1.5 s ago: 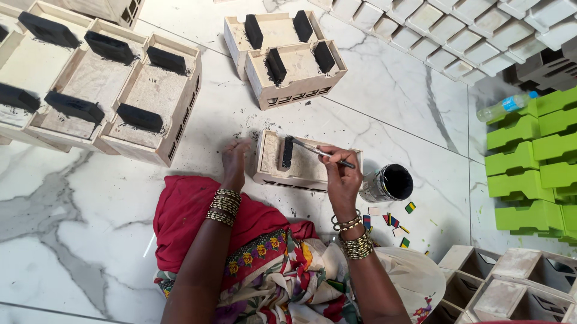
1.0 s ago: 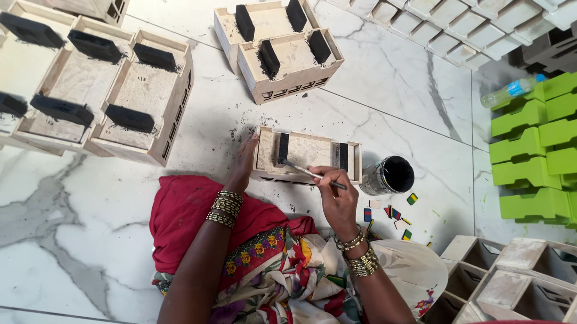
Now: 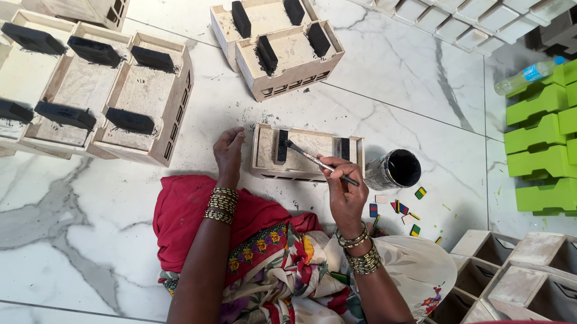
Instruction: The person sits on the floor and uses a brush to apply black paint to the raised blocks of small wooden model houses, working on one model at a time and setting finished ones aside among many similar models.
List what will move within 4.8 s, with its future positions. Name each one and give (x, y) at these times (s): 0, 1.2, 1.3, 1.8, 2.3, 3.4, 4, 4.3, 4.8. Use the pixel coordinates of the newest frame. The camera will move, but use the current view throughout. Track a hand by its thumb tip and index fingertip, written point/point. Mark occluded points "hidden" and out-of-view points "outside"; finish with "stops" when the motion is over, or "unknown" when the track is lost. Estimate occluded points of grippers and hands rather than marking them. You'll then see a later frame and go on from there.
thin paintbrush with black bristles: (321, 164) (329, 153) (321, 158) (322, 171) (322, 176) (319, 173) (322, 171) (323, 172) (322, 162)
left hand: (241, 133)/(242, 128) (249, 138)/(259, 128) (249, 137)/(259, 129) (252, 128)/(262, 132) (255, 122)/(250, 123) (260, 120)/(258, 128) (259, 120)/(259, 131) (259, 120)/(259, 130) (259, 120)/(255, 125)
right hand: (329, 171)/(333, 174) (336, 161)/(341, 162) (331, 163)/(336, 165) (331, 172)/(336, 175) (331, 174)/(335, 175) (326, 172)/(331, 173) (332, 171)/(336, 171) (334, 170)/(337, 170) (334, 161)/(337, 161)

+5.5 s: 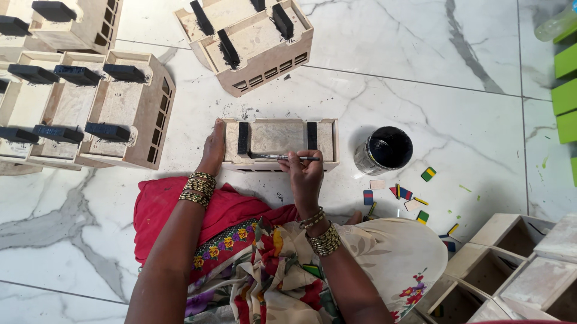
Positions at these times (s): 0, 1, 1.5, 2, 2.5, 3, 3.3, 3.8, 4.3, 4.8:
thin paintbrush with black bristles: (283, 157) (282, 143) (286, 134) (280, 139) (282, 140) (282, 133) (282, 138) (286, 158) stops
right hand: (292, 151)/(299, 152) (292, 139)/(298, 140) (292, 134)/(298, 135) (288, 137)/(293, 138) (291, 135)/(297, 137) (291, 132)/(296, 133) (291, 136)/(297, 137) (294, 158)/(301, 159) stops

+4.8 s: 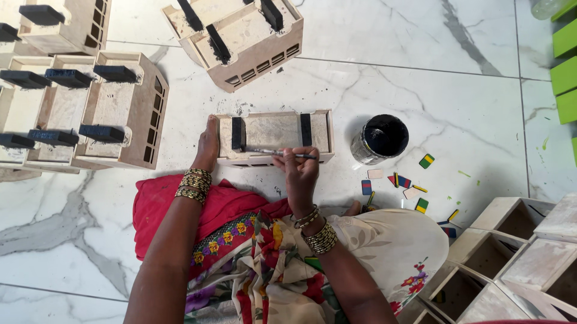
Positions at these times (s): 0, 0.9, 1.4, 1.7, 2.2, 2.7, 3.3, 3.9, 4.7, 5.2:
thin paintbrush with black bristles: (279, 153) (279, 142) (278, 143) (278, 138) (272, 130) (272, 145) (274, 123) (274, 133) (260, 129) (241, 154)
left hand: (212, 112)/(227, 122) (212, 113)/(229, 123) (211, 113)/(222, 121) (212, 114)/(225, 121) (212, 114)/(227, 123) (212, 114)/(228, 123) (212, 114)/(227, 124) (212, 113)/(228, 124) (212, 133)/(230, 126) (220, 129)/(236, 129)
right hand: (289, 150)/(294, 151) (289, 142)/(294, 143) (284, 145)/(288, 145) (283, 142)/(287, 142) (278, 133)/(282, 135) (278, 145)/(283, 145) (281, 125)/(286, 125) (280, 133)/(286, 135) (265, 134)/(270, 135) (249, 153)/(249, 155)

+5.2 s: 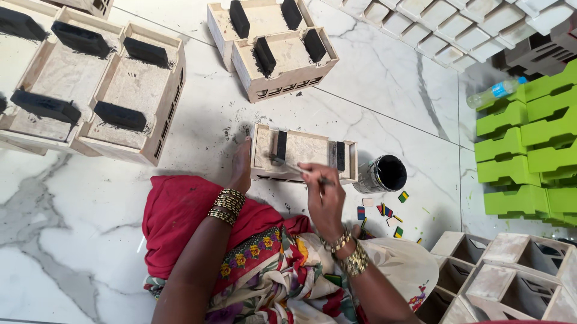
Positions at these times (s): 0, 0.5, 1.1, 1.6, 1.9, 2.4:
thin paintbrush with black bristles: (302, 171) (299, 170) (322, 175) (316, 153) (316, 152) (320, 162)
left hand: (247, 138)/(257, 140) (247, 136)/(252, 138) (247, 138)/(263, 139) (245, 139)/(258, 142) (245, 138)/(255, 138) (248, 150)/(252, 135)
right hand: (310, 171)/(311, 174) (305, 171)/(306, 173) (326, 181)/(330, 181) (323, 155)/(325, 156) (321, 154)/(321, 157) (327, 166)/(330, 169)

